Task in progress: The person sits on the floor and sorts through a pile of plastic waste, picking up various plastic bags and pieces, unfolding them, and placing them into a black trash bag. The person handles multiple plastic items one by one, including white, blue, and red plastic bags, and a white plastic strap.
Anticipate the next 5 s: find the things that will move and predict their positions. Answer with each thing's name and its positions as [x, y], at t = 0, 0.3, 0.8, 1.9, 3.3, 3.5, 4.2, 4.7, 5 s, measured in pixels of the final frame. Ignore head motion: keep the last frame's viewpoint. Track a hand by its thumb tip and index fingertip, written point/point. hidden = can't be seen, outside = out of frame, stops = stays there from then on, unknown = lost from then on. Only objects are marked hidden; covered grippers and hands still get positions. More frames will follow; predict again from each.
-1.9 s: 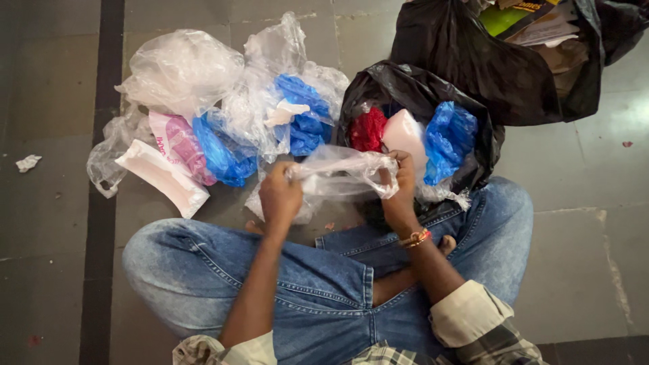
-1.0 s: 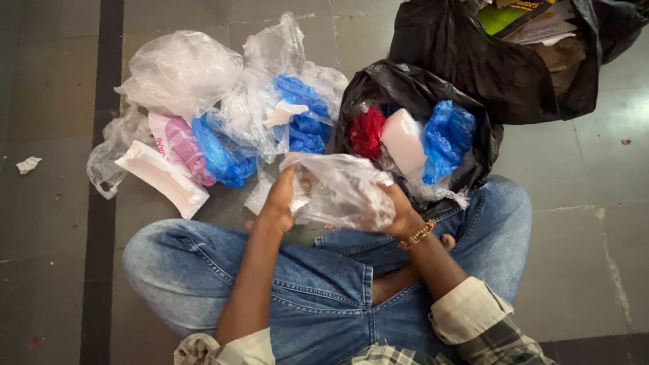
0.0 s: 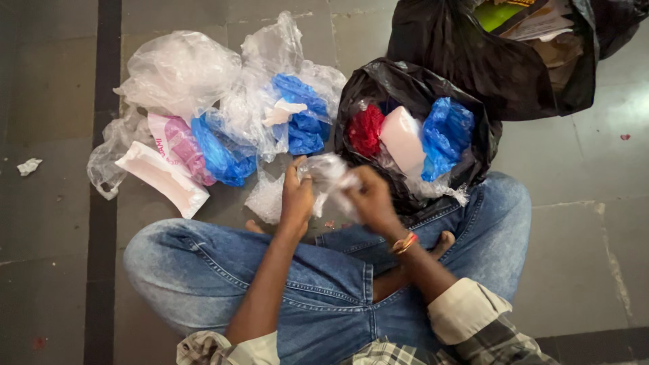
small clear plastic bag: [329, 182] [358, 182] [336, 163] [338, 188] [372, 116] stops
white paper scrap: [284, 112] [284, 112] [284, 112] [284, 112] [284, 112] [284, 112] [284, 112] [296, 138] [333, 183]
left hand: [311, 177]/[308, 158] [351, 196]/[345, 176] [325, 181]/[324, 164] [327, 182]/[330, 171] [312, 161]/[311, 151] [284, 144]/[268, 124] [292, 136]/[286, 124] [277, 142]/[271, 129] [337, 187]/[338, 173]
right hand: [345, 187]/[346, 175] [368, 167]/[368, 162] [335, 190]/[345, 159] [342, 186]/[342, 168] [370, 143]/[384, 131] [358, 170]/[371, 156] [346, 182]/[354, 165] [345, 184]/[352, 165] [342, 194]/[340, 171]

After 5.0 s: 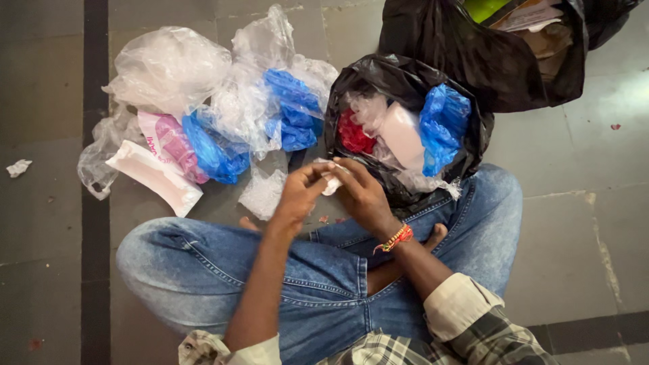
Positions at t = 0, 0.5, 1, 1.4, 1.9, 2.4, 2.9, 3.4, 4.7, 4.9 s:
white paper scrap: [329, 177] [425, 72] outside [482, 12] stops
bubble wrap piece: [264, 193] [264, 193] [264, 193] [264, 193] [289, 176] [326, 183] [327, 175] [334, 168] [368, 117] [361, 120]
left hand: [332, 182]/[333, 168] [300, 159]/[300, 153] [297, 160]/[296, 155] [269, 163]/[244, 160] [274, 153]/[264, 149] [299, 155]/[309, 158] [282, 154]/[290, 164] [301, 161]/[307, 162] [345, 171]/[323, 158] [351, 179]/[351, 177]
right hand: [337, 189]/[335, 166] [424, 90]/[434, 72] [451, 24]/[472, 4] [342, 152]/[337, 128] [326, 180]/[324, 173] [361, 148]/[355, 153] [335, 172]/[331, 169] [357, 153]/[339, 159] [391, 141]/[387, 119] [356, 152]/[365, 126]

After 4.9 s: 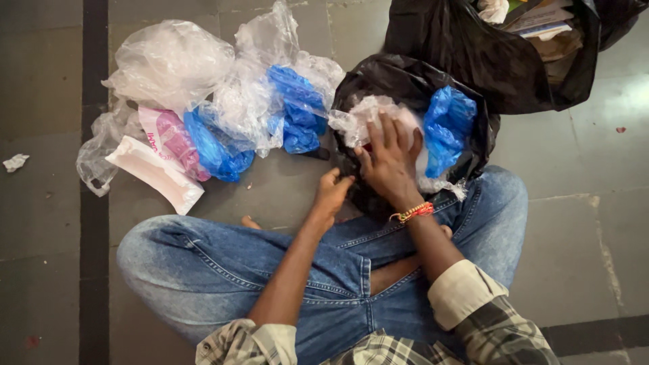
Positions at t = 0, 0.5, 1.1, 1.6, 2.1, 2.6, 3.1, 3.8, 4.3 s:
clear plastic pouch: [245, 105] [245, 105] [245, 105] [245, 114] [299, 166] [308, 187] [302, 172] [322, 188] [332, 196]
left hand: [354, 178]/[354, 175] [344, 184]/[349, 181] [285, 145]/[260, 125] [251, 152]/[250, 151] [360, 221]/[353, 215] [298, 168]/[272, 154] [264, 164]/[263, 157] [288, 175]/[295, 176] [317, 187]/[329, 173]
right hand: [360, 151]/[370, 124] [362, 151]/[371, 135] [325, 184]/[333, 160] [346, 161]/[350, 155] [333, 178]/[333, 159] [328, 192]/[329, 204] [346, 158]/[347, 159] [352, 161]/[347, 175] [351, 170]/[348, 166]

